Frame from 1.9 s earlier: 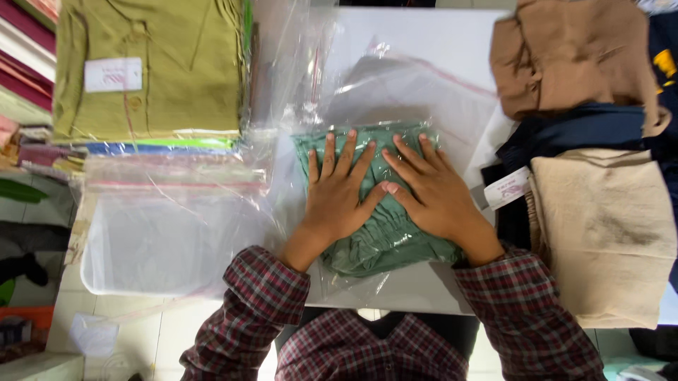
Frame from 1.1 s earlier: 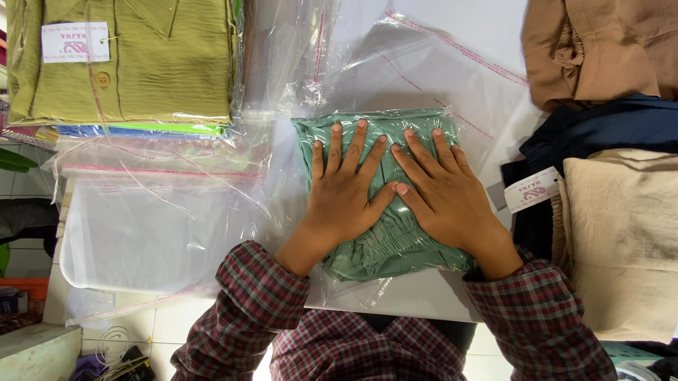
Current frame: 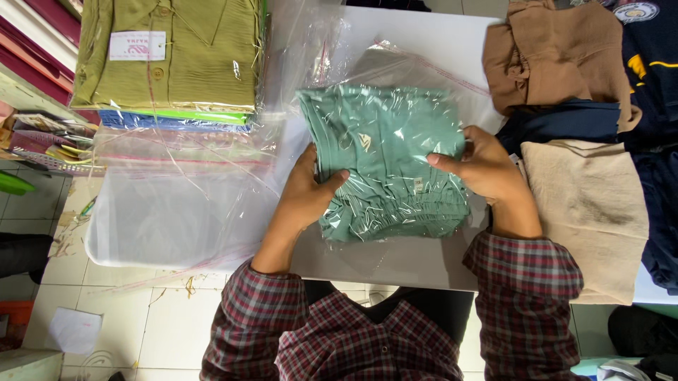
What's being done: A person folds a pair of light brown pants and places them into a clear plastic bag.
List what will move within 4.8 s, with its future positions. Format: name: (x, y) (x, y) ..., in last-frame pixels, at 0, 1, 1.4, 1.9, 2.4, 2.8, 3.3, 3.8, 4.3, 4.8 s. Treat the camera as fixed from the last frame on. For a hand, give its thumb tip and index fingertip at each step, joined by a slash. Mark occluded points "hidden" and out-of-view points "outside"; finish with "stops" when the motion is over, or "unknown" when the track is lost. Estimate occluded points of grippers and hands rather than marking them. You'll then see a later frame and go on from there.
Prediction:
mint green outfit in clear packaging: (386, 164) (377, 199) (378, 197) (378, 198) (385, 198) outside outside outside (153, 4) (155, 11)
clear plastic bag: (408, 79) (408, 79) (408, 79) (408, 79) (408, 79) (408, 79) (408, 79) (408, 79) (408, 79) (377, 160)
left hand: (348, 175)/(335, 153) (381, 201)/(366, 159) (387, 206)/(372, 162) (362, 208)/(339, 169) (335, 197)/(324, 175) (143, 10)/outside (142, 4)/outside outside outside (375, 256)/(384, 195)
right hand: (434, 162)/(454, 151) (393, 196)/(390, 158) (388, 198)/(387, 164) (413, 199)/(432, 168) (427, 188)/(435, 170) outside (209, 18)/outside (414, 106)/(413, 86) (421, 137)/(425, 121) (413, 137)/(430, 115)

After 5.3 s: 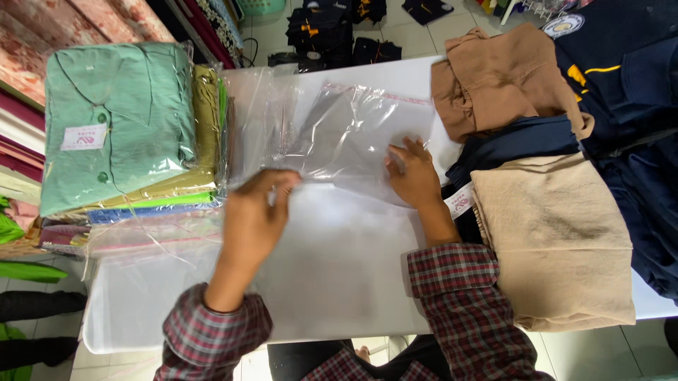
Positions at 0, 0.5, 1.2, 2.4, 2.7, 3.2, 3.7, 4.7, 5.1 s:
clear plastic bag: (344, 159) (276, 140) (345, 161) (362, 149) (375, 136) (366, 148) (359, 145) (332, 150) (333, 145)
left hand: (292, 188)/(300, 188) (120, 103)/(130, 112) (302, 207)/(313, 215) (357, 150)/(364, 149) (333, 141)/(340, 139) (353, 155)/(344, 162) (331, 153)/(318, 154) (344, 154)/(345, 137) (299, 150)/(339, 143)
right hand: (388, 166)/(389, 152) (378, 179)/(385, 155) (451, 126)/(406, 147) (393, 157)/(423, 124) (421, 142)/(429, 138) (390, 160)/(412, 153) (395, 162)/(408, 161) (384, 169)/(356, 158) (384, 168)/(370, 166)

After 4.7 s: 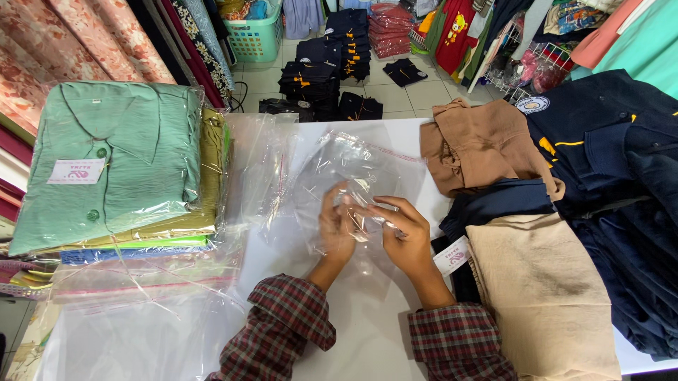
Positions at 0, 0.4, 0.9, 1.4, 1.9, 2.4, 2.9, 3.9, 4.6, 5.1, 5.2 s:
clear plastic bag: (344, 201) (342, 195) (312, 195) (317, 197) (304, 199) (293, 206) (285, 205) (285, 216) (336, 221) (340, 213) (346, 203)
left hand: (349, 204)/(349, 188) (302, 197)/(341, 192) (324, 181)/(317, 163) (333, 183)/(286, 156) (267, 173)/(314, 165) (309, 178)/(295, 145) (291, 164)/(273, 148) (284, 162)/(273, 145) (378, 289)/(389, 179) (350, 266)/(366, 168) (345, 244)/(349, 157)
right hand: (390, 221)/(367, 211) (387, 219)/(375, 217) (366, 236)/(354, 245) (370, 231)/(368, 229) (345, 252)/(355, 269) (338, 273)/(332, 285) (340, 282)/(338, 291) (334, 299)/(333, 298) (430, 198)/(429, 192) (437, 198)/(431, 204) (449, 197)/(441, 202)

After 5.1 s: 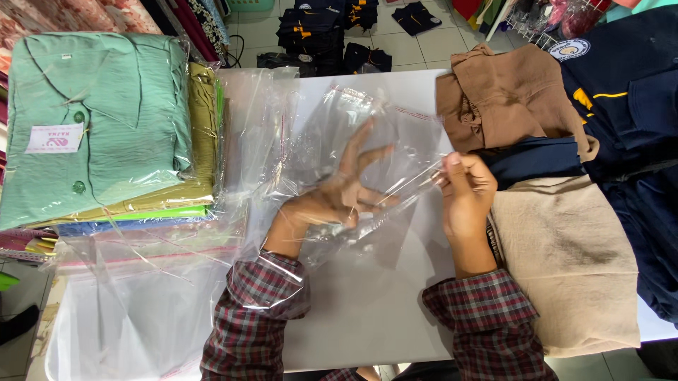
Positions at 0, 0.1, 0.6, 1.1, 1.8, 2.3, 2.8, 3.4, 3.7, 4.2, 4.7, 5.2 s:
clear plastic bag: (344, 185) (350, 172) (373, 144) (367, 127) (403, 156) (433, 135) stops
light brown pants: (509, 97) (509, 97) (509, 97) (509, 97) (509, 97) (509, 97) (506, 105) (499, 105) (504, 105) (486, 110) (469, 96) (420, 90)
left hand: (357, 240)/(375, 128) (352, 216)/(355, 116) (311, 126)/(317, 98) (295, 114)/(309, 111) (304, 246)/(313, 226) (534, 116)/(498, 115) (533, 104)/(458, 91) (521, 99)/(467, 88) (513, 98)/(476, 91) (496, 108)/(461, 102) (485, 81)/(452, 82) (428, 68)/(396, 66)
right hand: (454, 161)/(446, 168) (468, 159)/(457, 166) (509, 155)/(496, 164) (496, 154)/(481, 163) (452, 168)/(450, 167) (431, 157)/(432, 168) (413, 178)/(416, 182) (464, 191)/(464, 195) (481, 206)/(480, 210) (428, 164)/(427, 169) (442, 158)/(430, 159) (420, 165)/(424, 160)

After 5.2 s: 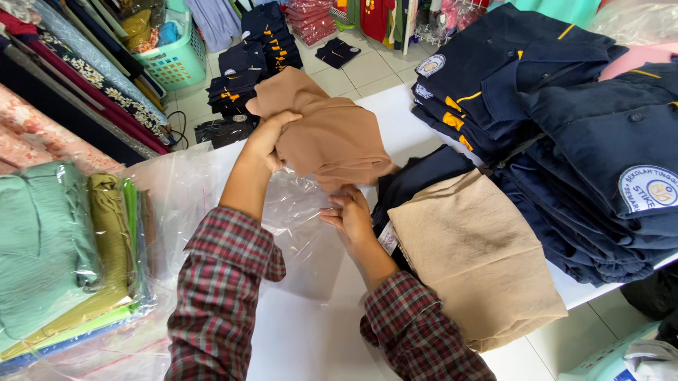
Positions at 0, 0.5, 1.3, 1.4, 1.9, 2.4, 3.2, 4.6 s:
light brown pants: (323, 129) (262, 172) (281, 281) (282, 288) (308, 309) (310, 315) (316, 320) (335, 318)
left hand: (307, 117)/(288, 119) (201, 168)/(216, 168) (220, 280)/(235, 272) (219, 287)/(236, 278) (255, 314)/(258, 304) (265, 365)/(233, 307) (264, 344)/(227, 314) (230, 362)/(287, 344)
right hand: (338, 197)/(345, 189) (344, 199)/(345, 186) (344, 265)/(322, 296) (358, 264)/(324, 289) (347, 301)/(324, 309) (348, 368)/(364, 306) (342, 318)/(372, 292) (381, 341)/(375, 314)

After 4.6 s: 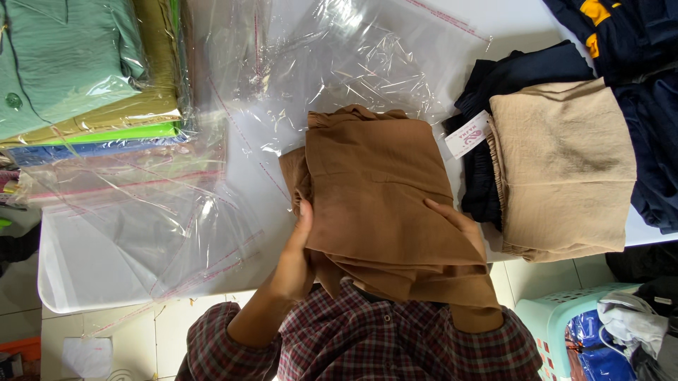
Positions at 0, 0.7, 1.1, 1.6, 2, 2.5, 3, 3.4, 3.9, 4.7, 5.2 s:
light brown pants: (379, 201) (367, 216) (365, 208) (373, 205) (378, 202) (368, 204) (360, 204) (365, 200) (363, 205) (357, 205) (365, 212)
left hand: (303, 205)/(349, 207) (315, 239)/(308, 205) (345, 219)/(299, 200) (374, 232)/(368, 193) (372, 247)/(359, 189) (342, 241)/(300, 206) (419, 262)/(429, 228) (404, 295)/(414, 248) (351, 210)/(300, 193) (389, 214)/(377, 183) (349, 214)/(330, 177)
right hand: (429, 231)/(427, 206) (415, 228)/(424, 195) (395, 215)/(410, 193) (388, 210)/(388, 177) (406, 204)/(401, 177) (422, 220)/(452, 180) (459, 214)/(447, 190) (445, 218)/(444, 206) (414, 209)/(428, 221) (414, 222)/(428, 194) (426, 218)/(448, 190)

